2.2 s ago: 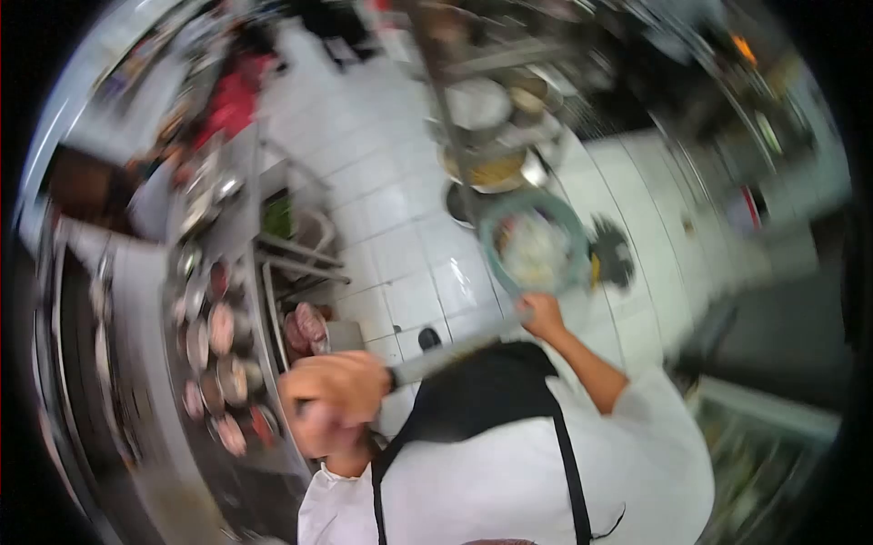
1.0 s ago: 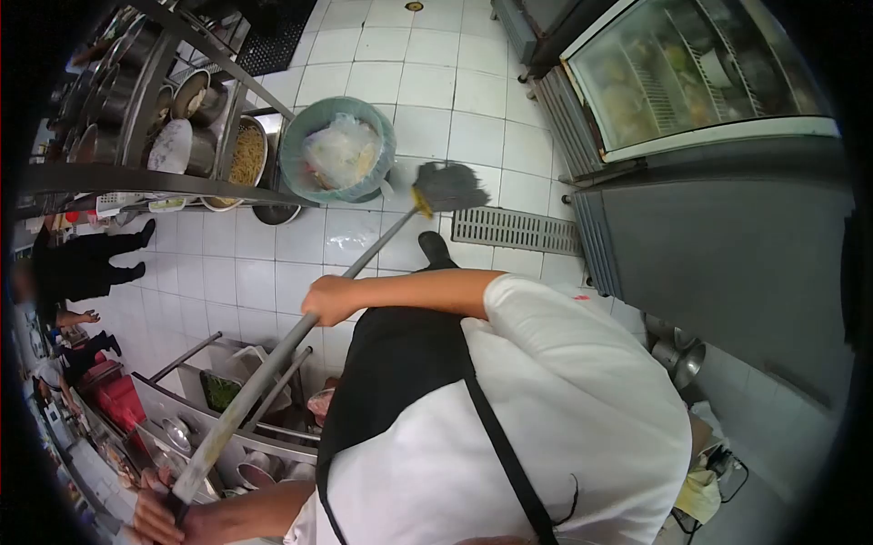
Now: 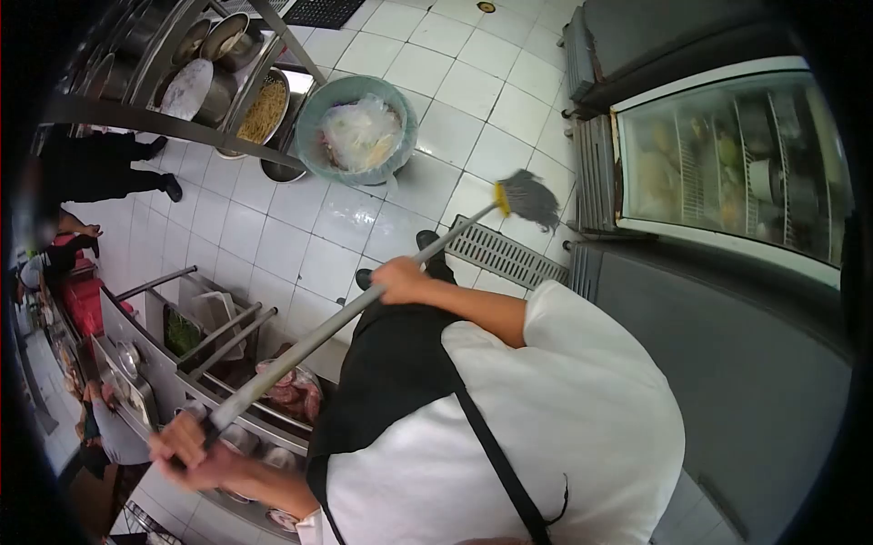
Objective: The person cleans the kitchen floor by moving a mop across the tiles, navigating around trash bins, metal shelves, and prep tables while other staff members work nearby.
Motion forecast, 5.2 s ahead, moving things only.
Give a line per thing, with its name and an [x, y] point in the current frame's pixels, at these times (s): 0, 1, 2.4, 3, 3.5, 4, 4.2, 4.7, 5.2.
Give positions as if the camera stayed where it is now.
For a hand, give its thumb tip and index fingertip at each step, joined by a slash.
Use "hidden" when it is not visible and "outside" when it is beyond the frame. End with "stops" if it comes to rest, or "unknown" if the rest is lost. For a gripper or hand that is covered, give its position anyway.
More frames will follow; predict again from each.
grey string mop with long metal handle: [366, 300] [527, 117] [606, 210] [511, 133] [538, 196] [480, 197] [494, 197] [483, 246] [478, 185]
left hand: [154, 451]/[174, 458] [482, 200]/[482, 200] outside [523, 196]/[521, 207] unknown
right hand: [386, 296]/[384, 288] [485, 137]/[497, 135] [458, 222]/[492, 229] [479, 113]/[492, 116] [403, 256]/[408, 243] [374, 266]/[393, 256] [384, 268]/[403, 257] [419, 248]/[432, 241] [403, 179]/[407, 177]

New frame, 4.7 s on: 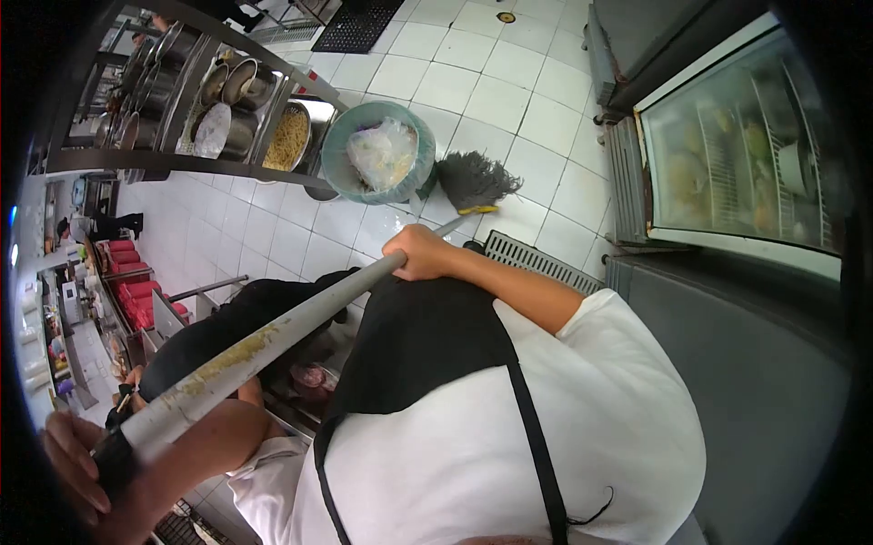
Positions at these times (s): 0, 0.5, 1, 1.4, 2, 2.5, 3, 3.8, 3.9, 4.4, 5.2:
grey string mop with long metal handle: [385, 267] [393, 211] [451, 210] [536, 261] [397, 282] [316, 278] [365, 287] [487, 245] [511, 240] [487, 309] [485, 395]
right hand: [392, 268]/[404, 261] [382, 205]/[386, 203] [417, 214]/[426, 212] [517, 264]/[519, 259] [390, 284]/[397, 277] [361, 263]/[367, 257] [448, 253]/[456, 248] [503, 235]/[508, 230] [501, 230]/[508, 223] [467, 283]/[471, 278] [473, 317]/[478, 316]

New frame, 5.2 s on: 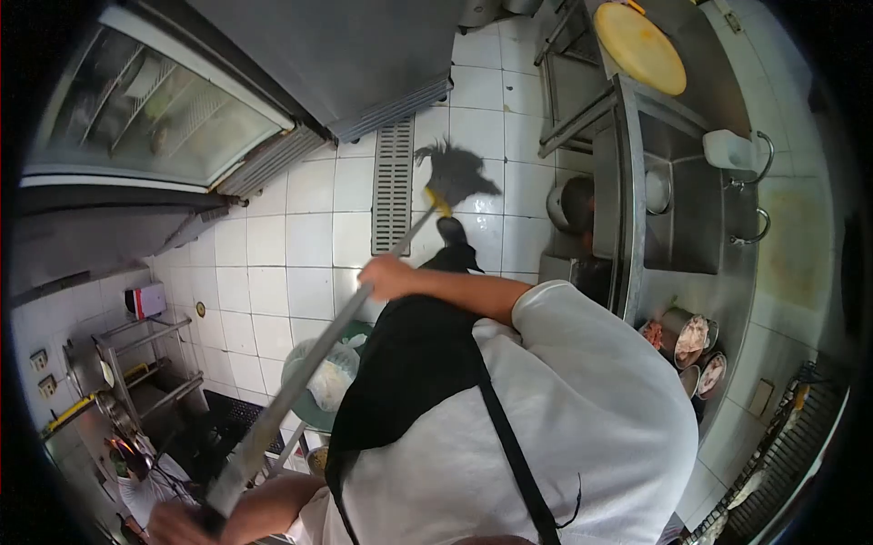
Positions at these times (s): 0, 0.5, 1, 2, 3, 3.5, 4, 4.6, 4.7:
grey string mop with long metal handle: [357, 301] [437, 184] [488, 100] [528, 93] [518, 148] [435, 218] [433, 192] [423, 156] [379, 177]
left hand: outside [274, 490]/[296, 465] [475, 148]/[480, 138] [575, 145]/[580, 145] [507, 228]/[504, 225] [305, 396]/[317, 377] [265, 390]/[280, 350] [254, 273]/[275, 259] [135, 322]/[155, 298]
right hand: [373, 293]/[370, 288] [431, 201]/[429, 197] [464, 104]/[476, 103] [487, 88]/[495, 90] [490, 136]/[502, 140] [414, 198]/[421, 199] [412, 191]/[423, 188] [419, 157]/[424, 156] [384, 179]/[388, 176]

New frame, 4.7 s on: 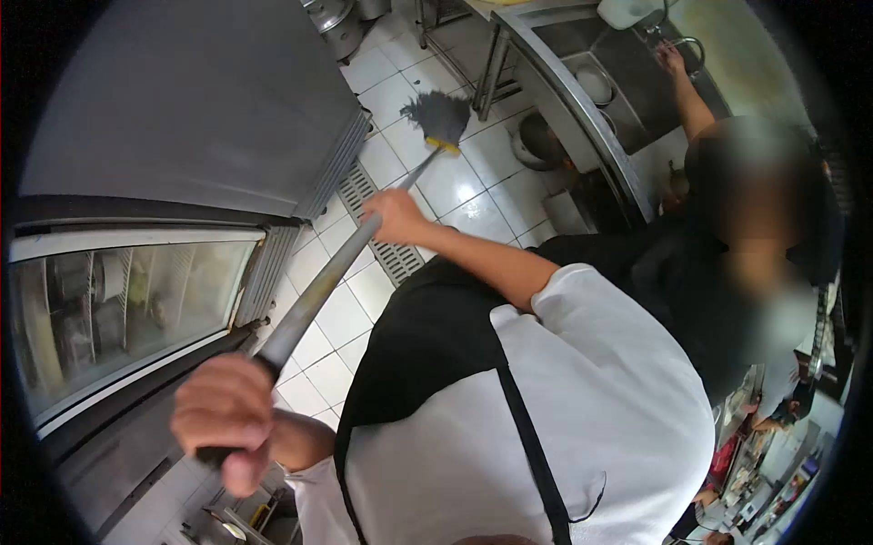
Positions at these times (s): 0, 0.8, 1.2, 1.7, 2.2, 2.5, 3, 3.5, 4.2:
grey string mop with long metal handle: [368, 229] [390, 290] [341, 354] [348, 344] [388, 299] [391, 302] [361, 337] stops
left hand: [249, 463]/[254, 435] [318, 446]/[325, 432] [261, 543]/[269, 529] [272, 544]/[276, 529] [344, 460]/[348, 462] [351, 462]/[354, 464] [304, 517]/[311, 510] outside/[302, 534] outside/[292, 531]
right hand: [372, 227]/[372, 222] [421, 254]/[423, 250] [378, 310]/[375, 304] [380, 304]/[378, 300] [408, 253]/[415, 250] [409, 256]/[417, 253] [383, 290]/[396, 282] [387, 300]/[389, 296] [377, 296]/[386, 292]

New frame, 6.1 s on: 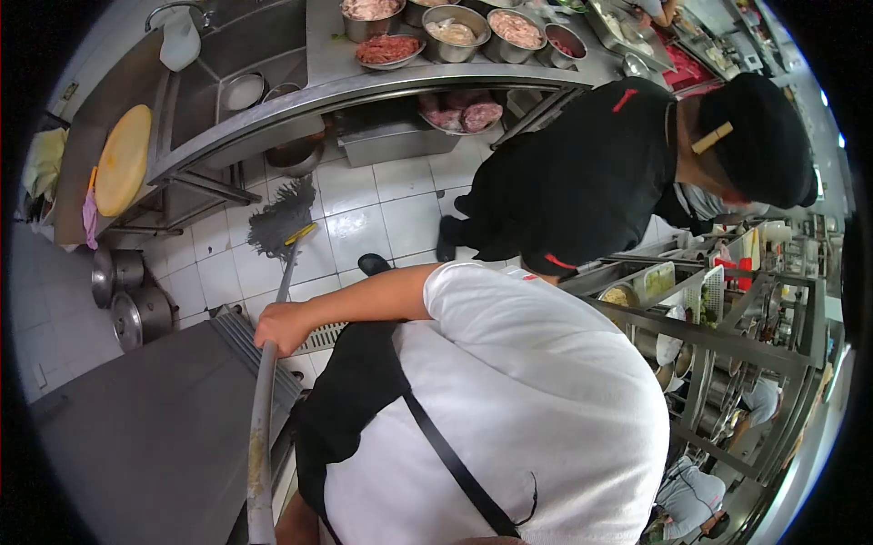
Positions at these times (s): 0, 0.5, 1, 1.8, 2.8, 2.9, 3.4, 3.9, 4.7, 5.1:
grey string mop with long metal handle: hidden [275, 333] [368, 279] [373, 104] [355, 325] [352, 334] [341, 343] [290, 319] [166, 147] [348, 185]

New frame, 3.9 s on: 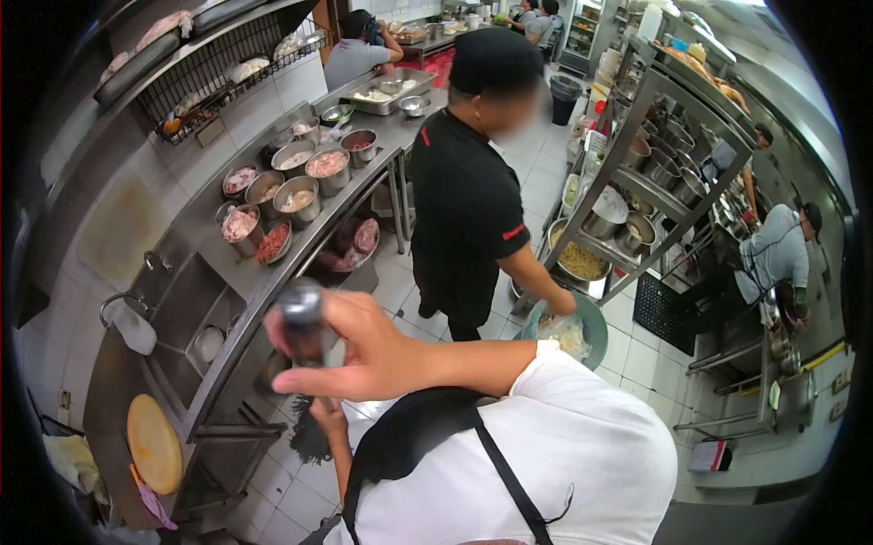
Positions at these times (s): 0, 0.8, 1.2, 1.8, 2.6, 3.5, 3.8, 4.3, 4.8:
grey string mop with long metal handle: [325, 395] [183, 386] [300, 300] [322, 303] [393, 163] [401, 175] [419, 154] [461, 105] [472, 89]
left hand: [331, 394]/[330, 393] [270, 387]/[274, 387] [320, 353]/[319, 358] [327, 353]/[326, 359] [416, 200]/[414, 202] [397, 235]/[394, 236] [414, 207]/[407, 209] [477, 112]/[475, 116] [466, 133]/[465, 135]
right hand: [294, 372]/[292, 335] [210, 444]/[188, 413] [290, 134]/[276, 119] [360, 179]/[362, 191] [450, 31]/[459, 38] [437, 97]/[441, 101] [450, 80]/[456, 85] [504, 7]/[505, 14] [514, 28]/[516, 33]

